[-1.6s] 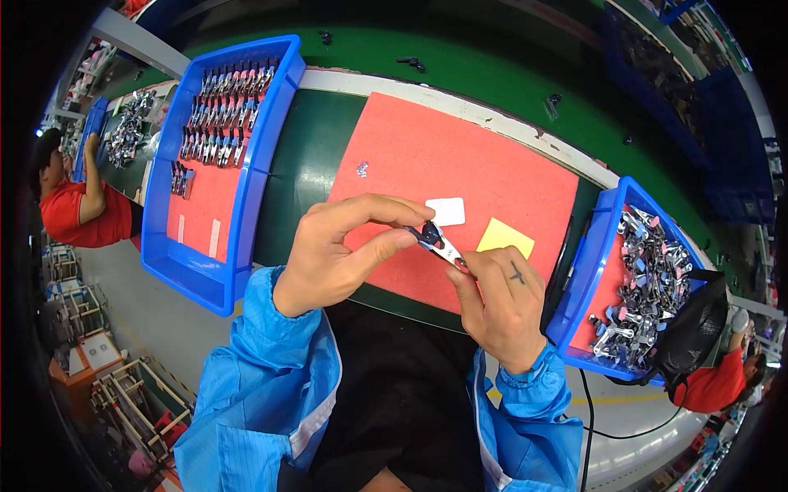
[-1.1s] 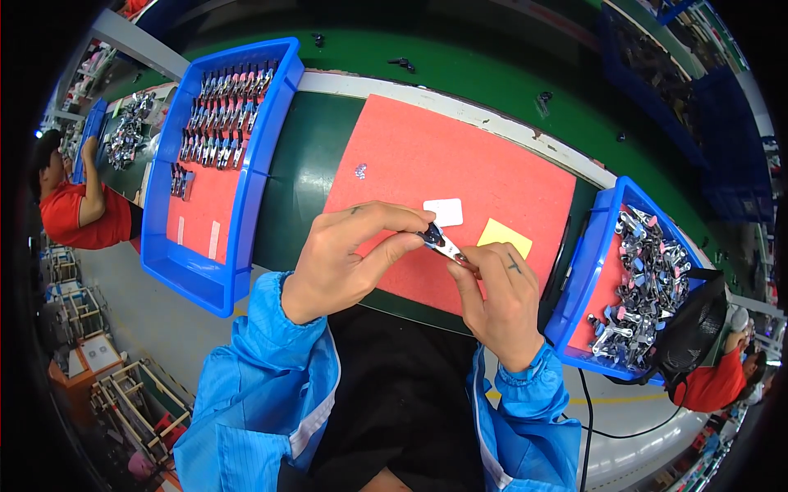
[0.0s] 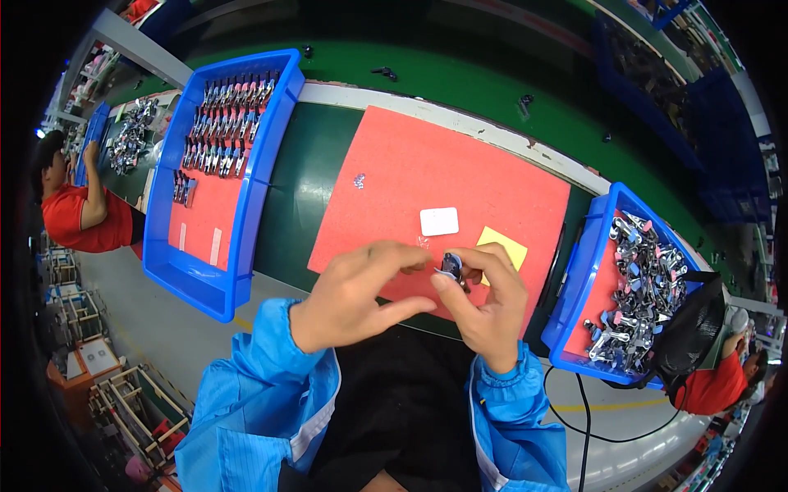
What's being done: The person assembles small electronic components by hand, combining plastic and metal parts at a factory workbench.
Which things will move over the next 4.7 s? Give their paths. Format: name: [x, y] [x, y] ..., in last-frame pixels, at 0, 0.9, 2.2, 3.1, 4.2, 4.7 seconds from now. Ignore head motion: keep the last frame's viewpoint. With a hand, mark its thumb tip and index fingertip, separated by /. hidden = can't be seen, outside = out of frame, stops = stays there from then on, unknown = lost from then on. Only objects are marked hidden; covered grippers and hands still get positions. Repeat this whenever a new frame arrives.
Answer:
metal spring clip with dark earbud: [453, 269] [206, 203] [188, 195] stops
dark blue earbud shell: [385, 74] [385, 74] [385, 74] [477, 213] [451, 233] [457, 243]
left hand: [427, 292]/[429, 264] [205, 217]/[197, 213] [474, 104]/[472, 81] [476, 226]/[478, 205] [429, 233]/[440, 210] [436, 251]/[449, 231]
right hand: [433, 282]/[449, 262] [456, 259]/[454, 254] [439, 254]/[441, 250] [467, 244]/[459, 238] [445, 249]/[460, 218] unknown

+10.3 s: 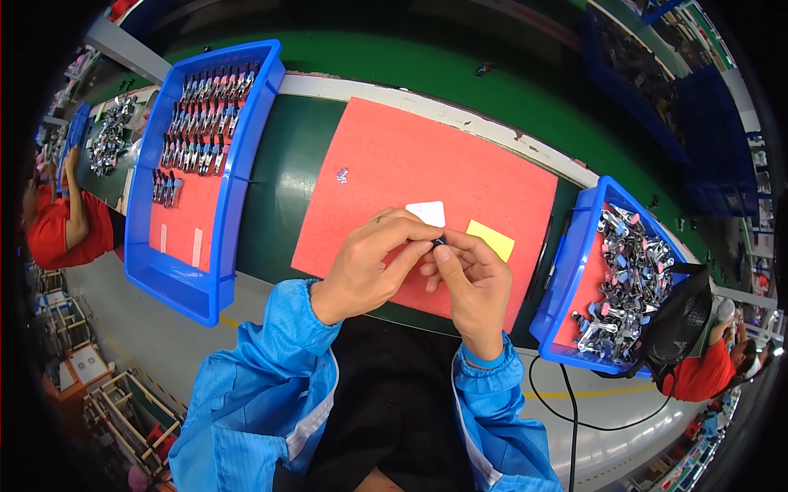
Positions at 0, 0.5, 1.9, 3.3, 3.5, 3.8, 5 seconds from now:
dark blue earbud shell: [438, 241] [440, 242] [432, 213] [428, 209] [431, 238] [446, 260] [474, 280]
left hand: [421, 245]/[435, 232] [424, 246]/[436, 234] [414, 220]/[420, 209] [414, 209]/[411, 206] [422, 228]/[418, 223] [436, 263]/[435, 253] [457, 291]/[461, 272]
right hand: [441, 250]/[436, 233] [442, 252]/[437, 233] [471, 278]/[461, 260] [563, 296]/[567, 283] [562, 297]/[565, 289] [583, 307]/[585, 313] [428, 298]/[428, 290]

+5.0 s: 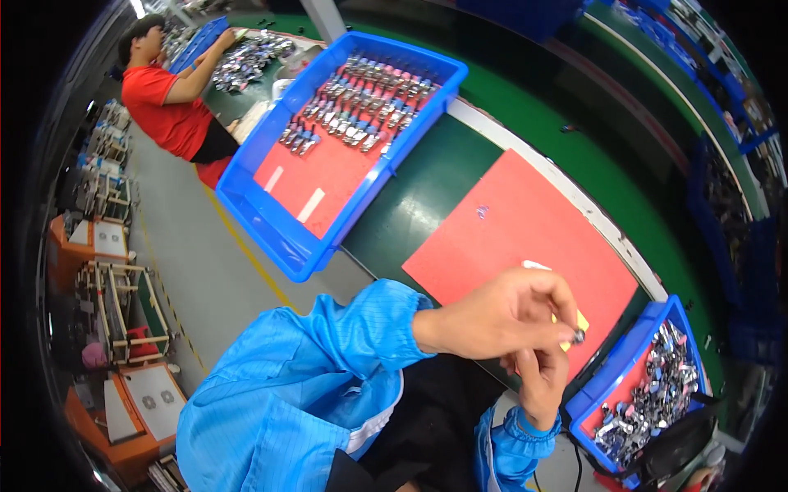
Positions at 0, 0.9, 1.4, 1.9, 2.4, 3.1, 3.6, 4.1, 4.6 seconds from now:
dark blue earbud shell: [577, 336] [544, 300] [533, 311] [538, 292] [533, 299] [545, 332] [466, 285] [315, 144] hidden
metal spring clip with blue tip: hidden [553, 321] [549, 324] [549, 312] [546, 316] [552, 341] [457, 285] [313, 149] [371, 158]
left hand: [562, 340]/[569, 327] [514, 303]/[550, 286] [514, 315]/[545, 302] [522, 298]/[533, 279] [519, 309]/[531, 297] [530, 332]/[545, 314] [441, 288]/[446, 264] [314, 158]/[306, 153] outside
right hand: [517, 342]/[516, 336] [544, 336]/[564, 332] [539, 337]/[554, 330] [537, 327]/[554, 322] [532, 330]/[554, 320] [528, 337]/[543, 325] [476, 308]/[486, 296] [499, 321]/[501, 316] [500, 336]/[501, 331]

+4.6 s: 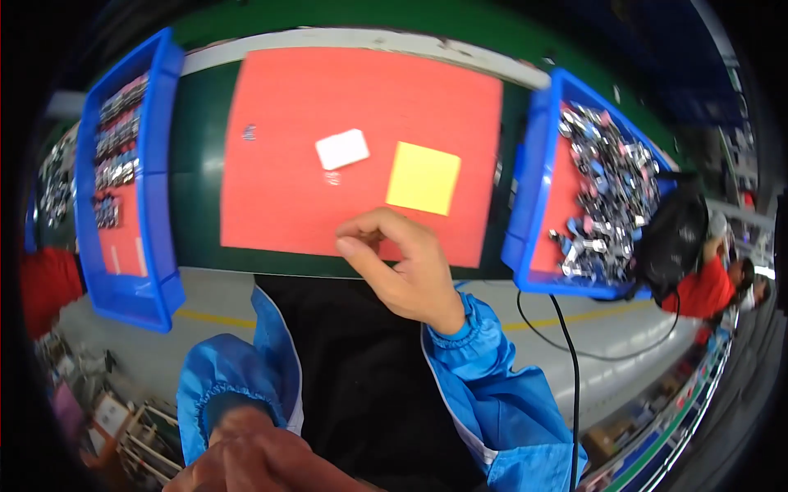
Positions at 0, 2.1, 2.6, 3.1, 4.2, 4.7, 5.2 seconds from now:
metal spring clip with grey tip: hidden [584, 256] [528, 235] [477, 208] [428, 173] [437, 175] [437, 175]
dark blue earbud shell: hidden [531, 30] [531, 30] hidden hidden [476, 96] [403, 237]
right hand: [345, 246]/[345, 239] [583, 271]/[590, 274] [528, 250]/[531, 252] [483, 224]/[485, 223] [437, 191]/[445, 192] [472, 196]/[484, 161] [370, 254]/[372, 227]

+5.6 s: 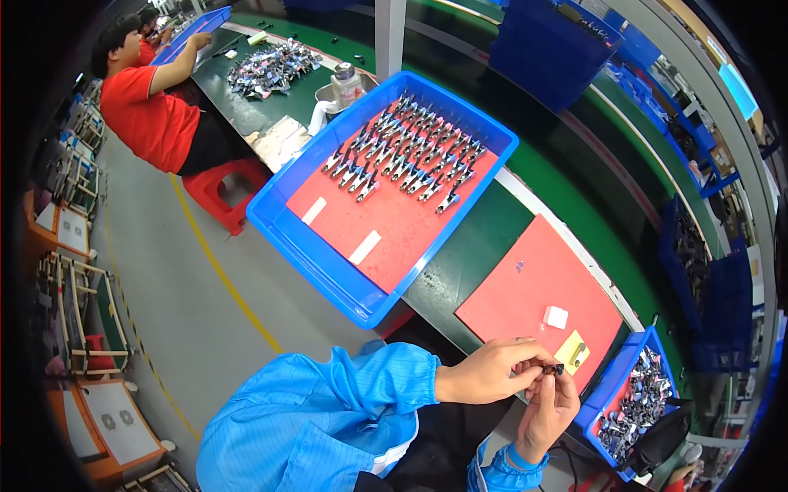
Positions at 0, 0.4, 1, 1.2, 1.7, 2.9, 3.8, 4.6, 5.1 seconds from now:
dark blue earbud shell: [555, 369] [558, 361] [553, 350] [556, 355] [558, 337] [554, 349] [558, 352] [554, 314] [554, 313]
left hand: [538, 373]/[550, 362] [539, 363]/[550, 352] [553, 352]/[555, 343] [554, 355]/[558, 348] [548, 331]/[564, 326] [546, 349]/[558, 343] [552, 353]/[559, 347] [544, 316]/[551, 310] [553, 312]/[556, 308]
right hand: [548, 377]/[550, 361] [553, 364]/[555, 349] [550, 363]/[556, 343] [551, 367]/[561, 346] [559, 346]/[568, 330] [558, 356]/[558, 342] [562, 359]/[560, 345] [558, 364]/[573, 360] [561, 372]/[564, 365]

